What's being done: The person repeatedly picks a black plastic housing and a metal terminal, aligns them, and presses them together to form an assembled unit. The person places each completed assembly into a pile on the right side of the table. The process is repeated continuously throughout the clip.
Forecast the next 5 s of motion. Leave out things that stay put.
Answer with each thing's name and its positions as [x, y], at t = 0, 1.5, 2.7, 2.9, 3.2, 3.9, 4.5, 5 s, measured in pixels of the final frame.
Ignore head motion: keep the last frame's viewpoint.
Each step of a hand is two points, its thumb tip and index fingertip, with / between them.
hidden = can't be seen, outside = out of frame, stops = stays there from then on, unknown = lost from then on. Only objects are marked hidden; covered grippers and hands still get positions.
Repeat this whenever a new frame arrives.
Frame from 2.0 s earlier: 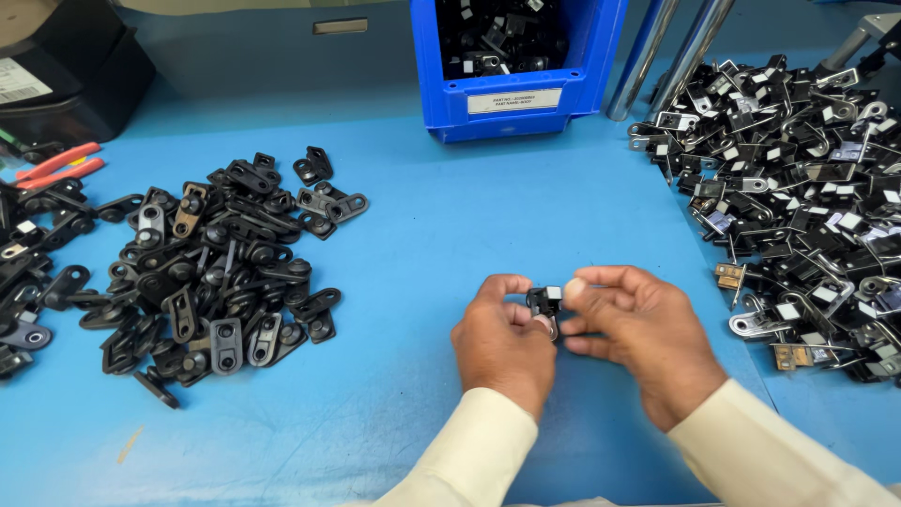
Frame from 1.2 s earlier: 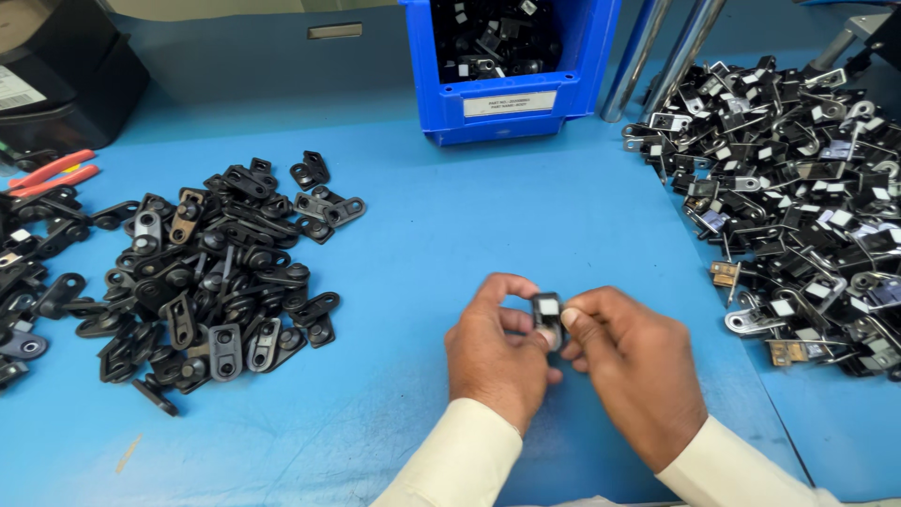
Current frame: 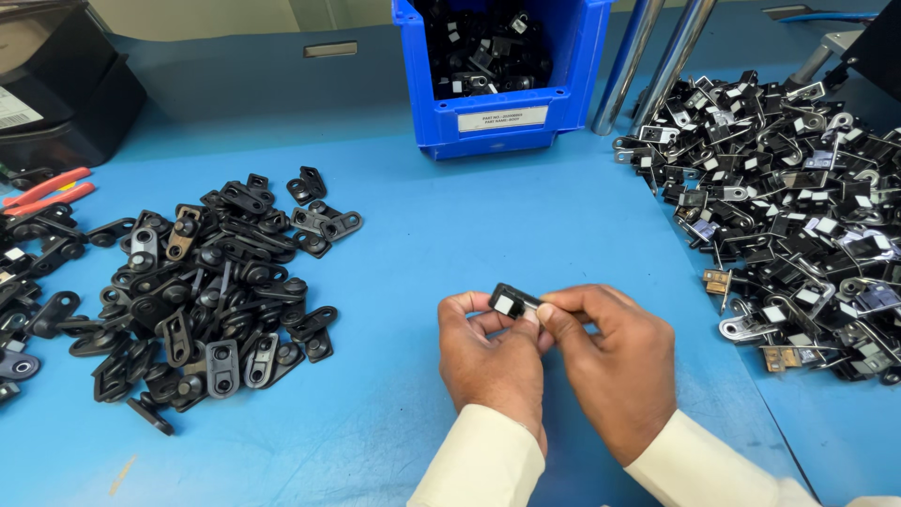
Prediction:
black housing with metal terminal assembly: [515, 303] [537, 288] [532, 302] [523, 297] [534, 293] [536, 298] [539, 292] [527, 292]
left hand: [530, 311]/[501, 305] [520, 287]/[527, 288] [543, 301]/[524, 297] [541, 293]/[520, 296] [539, 285]/[530, 297] [537, 296]/[531, 302] [541, 289]/[535, 302] [540, 294]/[522, 297]
right hand: [552, 313]/[550, 305] [560, 286]/[548, 295] [560, 282]/[553, 301] [551, 282]/[564, 291] [557, 299]/[550, 313] [562, 299]/[555, 306] [557, 290]/[551, 315] [565, 312]/[550, 308]

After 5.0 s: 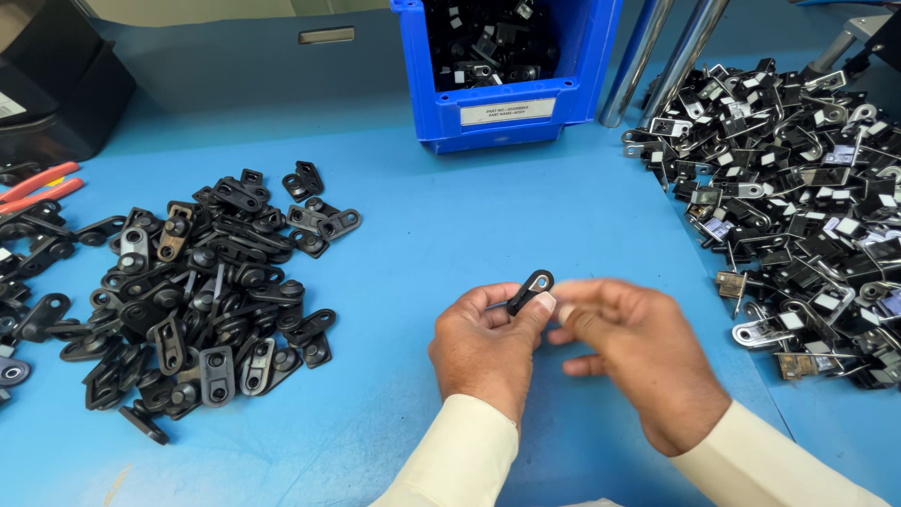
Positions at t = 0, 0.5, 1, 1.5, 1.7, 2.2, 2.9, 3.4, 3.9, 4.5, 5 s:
black housing with metal terminal assembly: [531, 292] [552, 314] [553, 305] [553, 310] [546, 310] [522, 151] hidden hidden hidden hidden hidden
black plastic housing: [339, 224] [339, 224] [339, 224] [339, 224] [339, 224] [339, 224] [394, 219] [508, 317] [517, 328] [527, 331] [552, 339]
metal terminal bracket: [738, 284] [738, 284] [738, 284] [738, 284] [738, 284] [738, 284] [738, 284] [723, 274] [646, 289] [654, 271] [613, 295]
left hand: [545, 294]/[526, 297] [536, 301]/[543, 309] [558, 311]/[536, 298] [551, 314]/[533, 310] [551, 318]/[531, 294] [496, 316]/[477, 291] [388, 242]/[383, 221] [490, 308]/[497, 295] [503, 311]/[505, 312] [507, 320]/[508, 323] [524, 323]/[526, 324]
right hand: [570, 312]/[555, 307] [577, 299]/[566, 304] [583, 297]/[571, 301] [574, 316]/[567, 309] [579, 300]/[564, 298] [555, 153]/[551, 128] [758, 312]/[766, 275] [719, 291]/[725, 268] [637, 306]/[642, 277] [661, 282]/[669, 251] [625, 313]/[627, 279]

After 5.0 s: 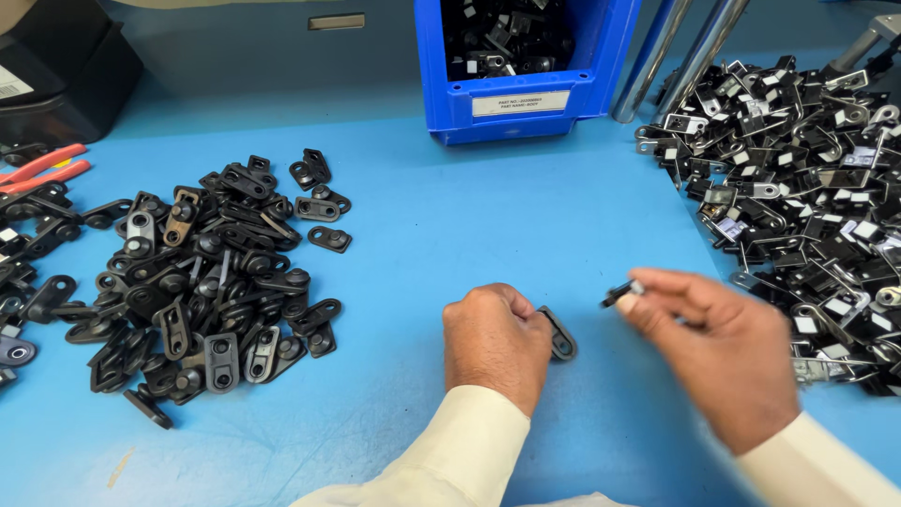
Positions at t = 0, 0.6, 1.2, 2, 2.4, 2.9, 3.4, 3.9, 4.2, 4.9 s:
black plastic housing: [558, 335] [568, 324] [566, 320] [564, 316] [552, 313] [565, 327] [536, 311] [548, 311] [526, 299] [506, 283]
metal terminal bracket: [622, 293] [585, 318] [585, 312] [576, 324] [572, 309] [569, 323] [541, 310] [548, 307] [522, 297] [489, 283]
left hand: [529, 319]/[531, 320] [544, 322]/[549, 333] [566, 335]/[560, 331] [552, 321]/[540, 310] [551, 336]/[538, 306] [576, 342]/[561, 307] [541, 325]/[535, 282] [552, 322]/[545, 282] [539, 309]/[527, 281] [527, 282]/[497, 264]
right hand: [631, 311]/[634, 277] [582, 337]/[589, 310] [581, 322]/[578, 315] [587, 312]/[582, 312] [569, 311]/[569, 297] [578, 310]/[582, 332] [573, 339]/[558, 311] [574, 317]/[557, 332] [562, 316]/[559, 307] [549, 312]/[547, 291]

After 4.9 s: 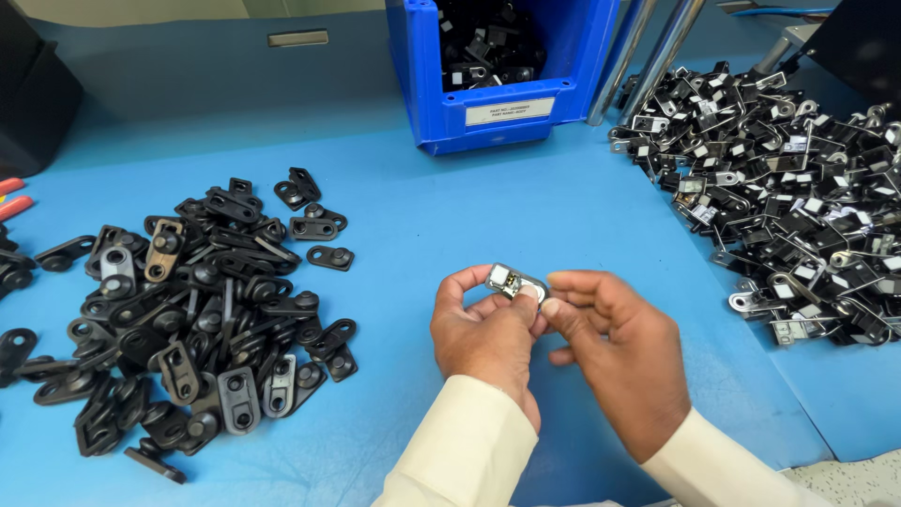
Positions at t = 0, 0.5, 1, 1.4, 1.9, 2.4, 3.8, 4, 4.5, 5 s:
black plastic housing: [517, 284] [519, 289] [531, 293] [531, 293] [535, 286] [540, 285] [551, 317] [521, 140] hidden hidden
metal terminal bracket: [515, 284] [519, 291] [537, 293] [540, 295] [543, 285] [548, 283] [551, 317] [523, 140] hidden hidden
black plastic housing: [331, 258] [331, 258] [331, 258] [331, 258] [331, 258] [331, 258] [331, 258] [331, 258] [338, 248] [531, 301]
left hand: [530, 282]/[496, 269] [532, 293]/[497, 277] [534, 290]/[520, 285] [542, 291]/[514, 288] [544, 286]/[522, 289] [551, 287]/[526, 290] [549, 315]/[542, 323] [476, 305]/[479, 320] [341, 265]/[324, 244] [531, 309]/[510, 309]
right hand: [553, 309]/[548, 290] [553, 308]/[545, 307] [582, 276]/[565, 292] [558, 293]/[556, 299] [567, 282]/[554, 294] [562, 287]/[549, 297] [553, 298]/[547, 311] [560, 141]/[552, 134] [733, 267]/[725, 250] [740, 340]/[745, 307]

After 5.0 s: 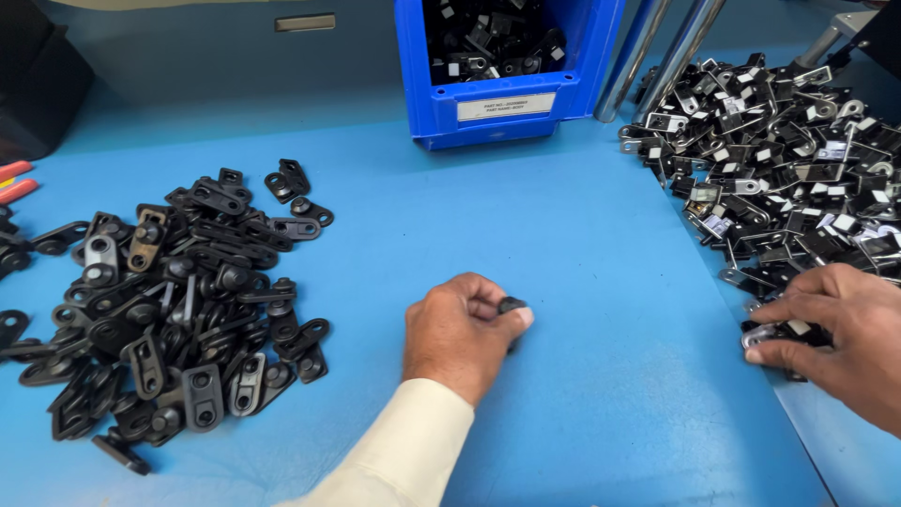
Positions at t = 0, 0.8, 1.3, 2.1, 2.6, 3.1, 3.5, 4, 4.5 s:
black plastic housing: [512, 311] [527, 335] [530, 343] [549, 345] [570, 345] [581, 333] [579, 340] [583, 328] [564, 332]
metal terminal bracket: [746, 280] [737, 278] [636, 317] [641, 310] [624, 307] [591, 329] [582, 346] [583, 327] [572, 328]
metal terminal bracket: [771, 335] [748, 338] stops
left hand: [523, 315]/[502, 312] [527, 315]/[515, 308] [530, 331]/[515, 320] [529, 324]/[527, 340] [542, 319]/[535, 329] [568, 337]/[557, 358] [561, 347]/[551, 342] [566, 341]/[567, 329] [565, 356]/[555, 319]
right hand: [753, 357]/[763, 322] [747, 287]/[739, 277] [684, 324]/[686, 303] [638, 327]/[639, 291] [630, 331]/[633, 292] [594, 347]/[601, 316] [587, 365]/[582, 328] [593, 332]/[586, 318] [575, 338]/[580, 313]

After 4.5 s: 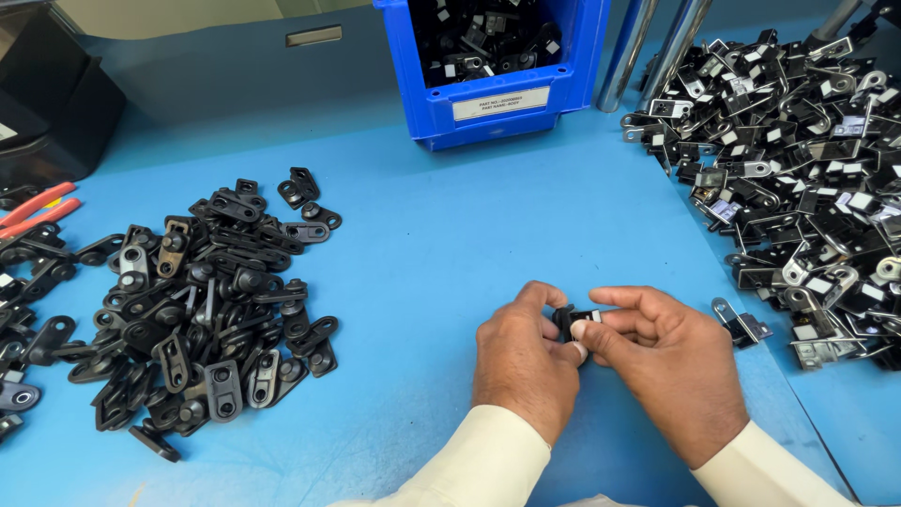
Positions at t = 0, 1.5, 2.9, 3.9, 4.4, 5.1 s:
black plastic housing: [566, 323] [565, 343] [550, 311] [558, 320] [547, 291] [548, 301]
metal terminal bracket: [583, 320] [571, 329] [556, 303] [559, 317] [549, 288] [552, 304]
left hand: [575, 347]/[564, 311] [534, 322]/[533, 327] [553, 335]/[538, 294] [556, 335]/[549, 302] [551, 309]/[525, 274] [559, 305]/[517, 285]
right hand: [585, 330]/[590, 305] [569, 336]/[562, 316] [565, 303]/[569, 295] [579, 319]/[574, 323] [572, 311]/[561, 322] [586, 289]/[576, 298]

